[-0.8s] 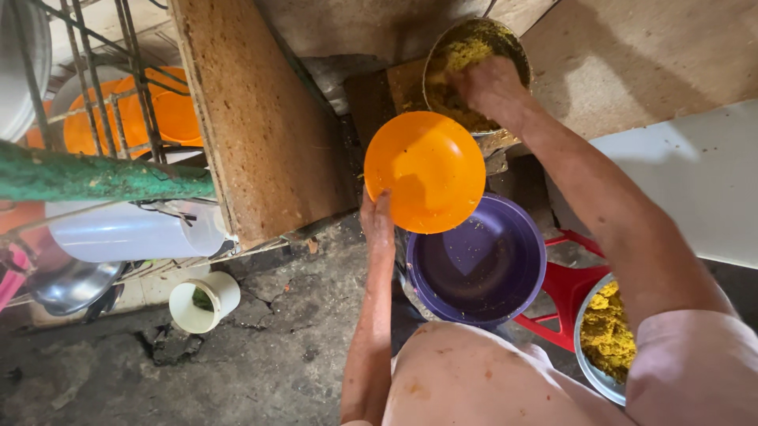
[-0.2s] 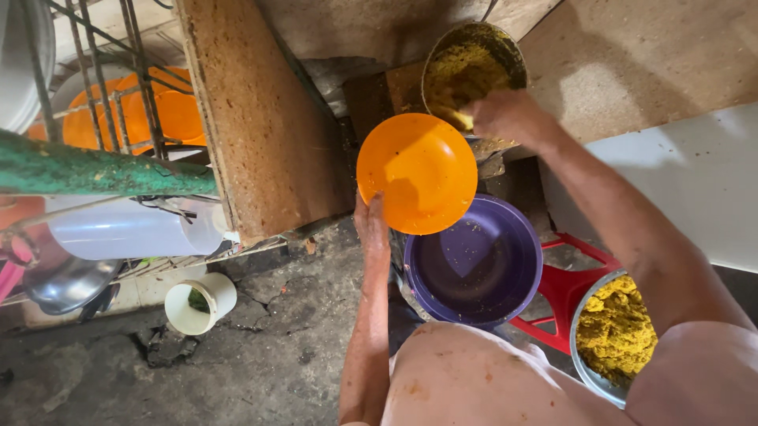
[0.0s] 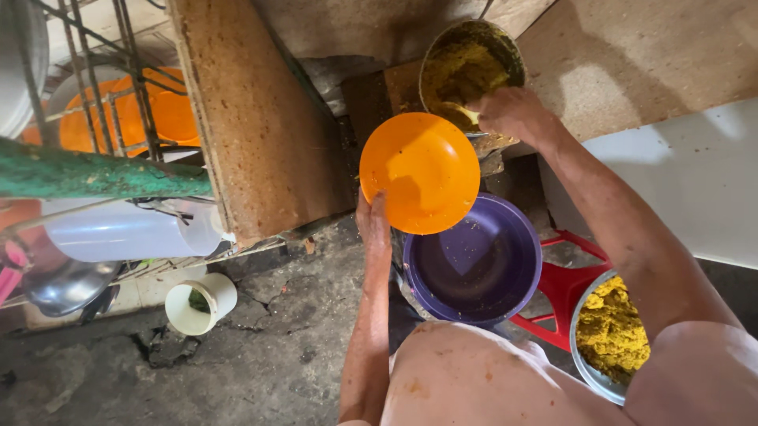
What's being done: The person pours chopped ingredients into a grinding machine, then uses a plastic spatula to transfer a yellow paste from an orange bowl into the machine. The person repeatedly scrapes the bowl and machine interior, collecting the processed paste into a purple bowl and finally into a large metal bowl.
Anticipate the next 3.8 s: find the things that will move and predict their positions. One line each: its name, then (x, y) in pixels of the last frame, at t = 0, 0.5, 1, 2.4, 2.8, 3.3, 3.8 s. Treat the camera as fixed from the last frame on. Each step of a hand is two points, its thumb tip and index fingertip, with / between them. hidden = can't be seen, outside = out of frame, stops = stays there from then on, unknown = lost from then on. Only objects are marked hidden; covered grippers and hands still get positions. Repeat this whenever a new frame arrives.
orange plastic bowl: (419, 173) (426, 174) (420, 170) (438, 168) (442, 165) (446, 165) (453, 162)
plastic spatula: (470, 115) (468, 78) (493, 107) (490, 70) (487, 62) (490, 56) (485, 48)
left hand: (379, 192)/(374, 175) (384, 192)/(381, 176) (378, 191)/(377, 175) (397, 186)/(395, 172) (401, 184)/(400, 168) (405, 184)/(403, 164) (410, 180)/(410, 164)
right hand: (486, 122)/(469, 108) (495, 93)/(479, 76) (518, 119)/(494, 101) (516, 84)/(517, 77) (518, 80)/(507, 61) (520, 74)/(518, 59) (511, 75)/(511, 60)

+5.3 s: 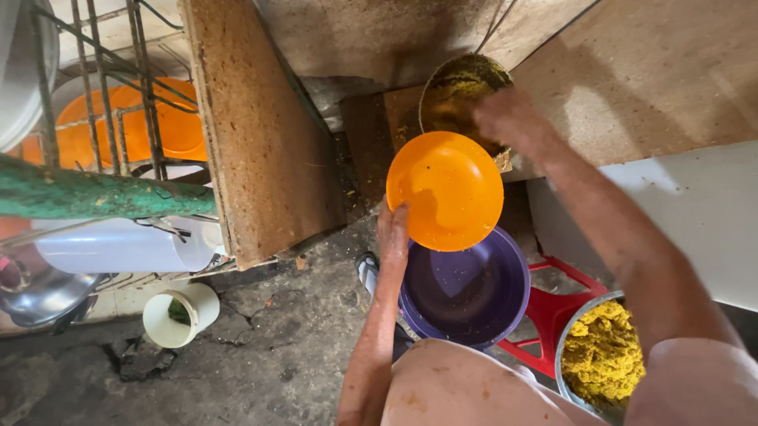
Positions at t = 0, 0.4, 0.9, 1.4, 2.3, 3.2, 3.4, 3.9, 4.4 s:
orange plastic bowl: (444, 191) (443, 192) (437, 197) (419, 206) (442, 203) (444, 206) (445, 207) (445, 202) (450, 203)
plastic spatula: hidden (492, 113) (464, 106) (458, 137) (477, 107) (488, 95) (490, 92) (487, 99) (487, 101)
left hand: (403, 204)/(401, 185) (401, 206)/(400, 188) (395, 211)/(393, 192) (378, 219)/(376, 202) (399, 214)/(401, 199) (402, 218)/(401, 202) (403, 218)/(400, 202) (404, 217)/(402, 194) (409, 219)/(407, 197)
right hand: (485, 107)/(457, 89) (521, 114)/(502, 98) (474, 125)/(463, 120) (477, 137)/(463, 128) (502, 123)/(488, 105) (515, 115)/(505, 96) (518, 114)/(512, 97) (513, 126)/(509, 103) (514, 118)/(507, 103)

